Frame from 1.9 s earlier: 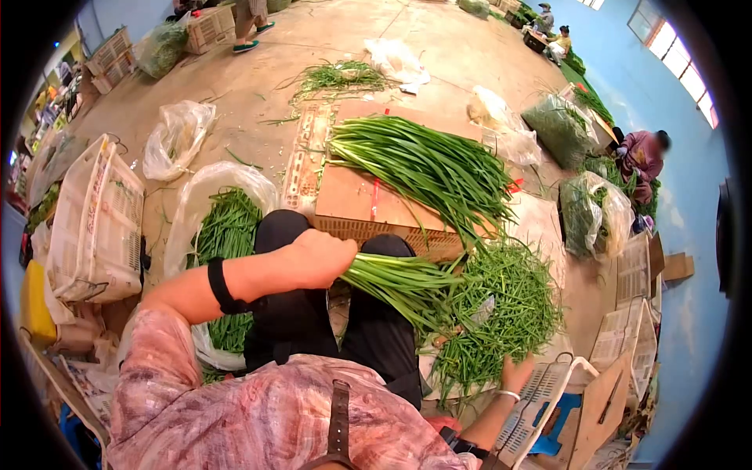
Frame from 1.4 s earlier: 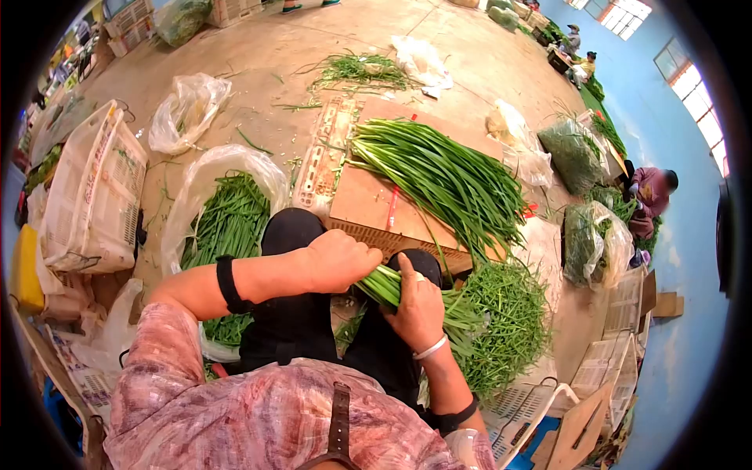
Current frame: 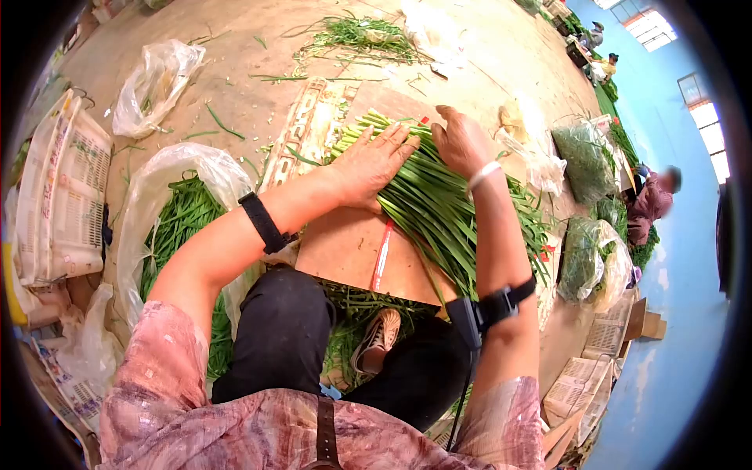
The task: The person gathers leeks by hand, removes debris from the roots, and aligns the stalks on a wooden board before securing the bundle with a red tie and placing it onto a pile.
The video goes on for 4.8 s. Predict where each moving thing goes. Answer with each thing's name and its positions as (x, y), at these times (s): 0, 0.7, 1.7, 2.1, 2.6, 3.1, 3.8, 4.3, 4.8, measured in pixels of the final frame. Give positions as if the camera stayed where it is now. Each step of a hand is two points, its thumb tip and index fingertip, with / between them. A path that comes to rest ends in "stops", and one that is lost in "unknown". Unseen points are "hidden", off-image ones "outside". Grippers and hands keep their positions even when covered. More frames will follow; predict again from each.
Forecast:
large bundle of green leeks: (432, 194) (434, 207) (443, 201) (455, 215) (463, 216) (466, 212) (466, 211) (465, 221) (468, 225)
red tie strip: (384, 244) (384, 244) (387, 230) (390, 240) (387, 230) (413, 189) (413, 196) (407, 195) (405, 202)
left hand: (388, 199)/(416, 136) (383, 191)/(430, 132) (385, 198)/(413, 150) (387, 200)/(415, 153) (384, 203)/(416, 164) (393, 204)/(420, 153) (418, 155)/(417, 163) (397, 170)/(405, 168) (409, 163)/(411, 170)
right hand: (430, 122)/(438, 119) (414, 149)/(412, 151) (424, 127)/(420, 126) (426, 173)/(419, 161) (391, 256)/(384, 246) (426, 166)/(426, 166) (429, 172)/(430, 174) (415, 175)/(417, 182) (412, 166)/(419, 171)

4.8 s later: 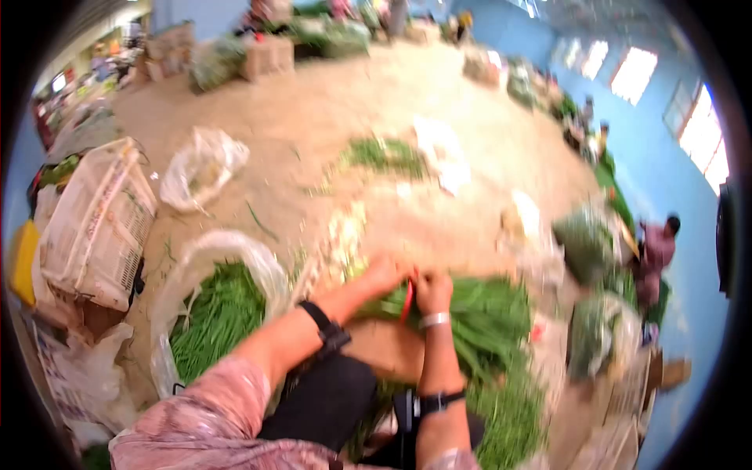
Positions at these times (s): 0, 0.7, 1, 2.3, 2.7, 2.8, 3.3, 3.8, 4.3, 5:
red tie strip: (409, 297) (408, 300) (406, 301) (408, 318) (406, 295) (409, 320) (415, 306) (409, 313) stops
left hand: (411, 267)/(413, 272) (413, 268)/(411, 266) (411, 267)/(410, 264) (404, 307)/(411, 305) (410, 313)/(415, 307) (411, 306)/(415, 301) (413, 297)/(415, 295) (406, 292)/(414, 284) (411, 309)/(414, 301) (412, 284)/(412, 273)
right hand: (414, 269)/(419, 273) (413, 284)/(416, 274) (413, 276)/(412, 273) (419, 281)/(424, 285) (420, 276)/(424, 266) (419, 311)/(428, 293) (417, 303)/(428, 296) (418, 306)/(421, 300) (414, 280)/(415, 271) (424, 297)/(427, 296)

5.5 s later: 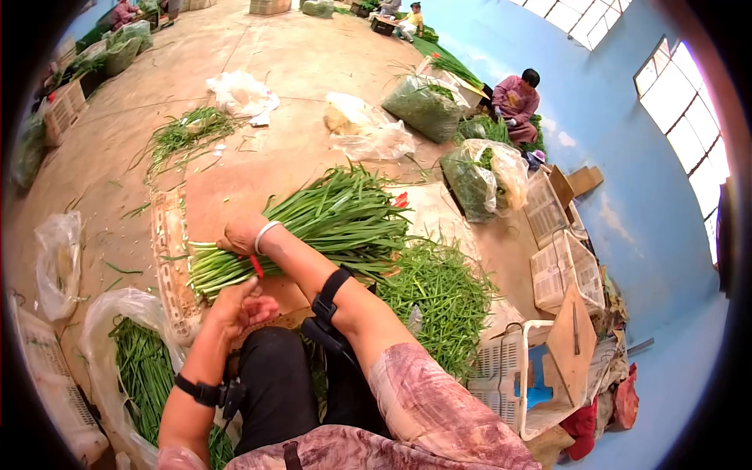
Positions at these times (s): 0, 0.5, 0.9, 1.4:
large bundle of green leeks: (303, 229) (257, 227) (282, 269) (286, 251)
red tie strip: (256, 266) (177, 225) (252, 253) (307, 270)
left hand: (255, 275)/(257, 288) (159, 197)/(159, 178) (303, 262)/(310, 197) (333, 273)/(326, 212)
right hand: (220, 242)/(233, 235) (203, 190)/(210, 177) (389, 295)/(383, 280) (388, 365)/(388, 370)

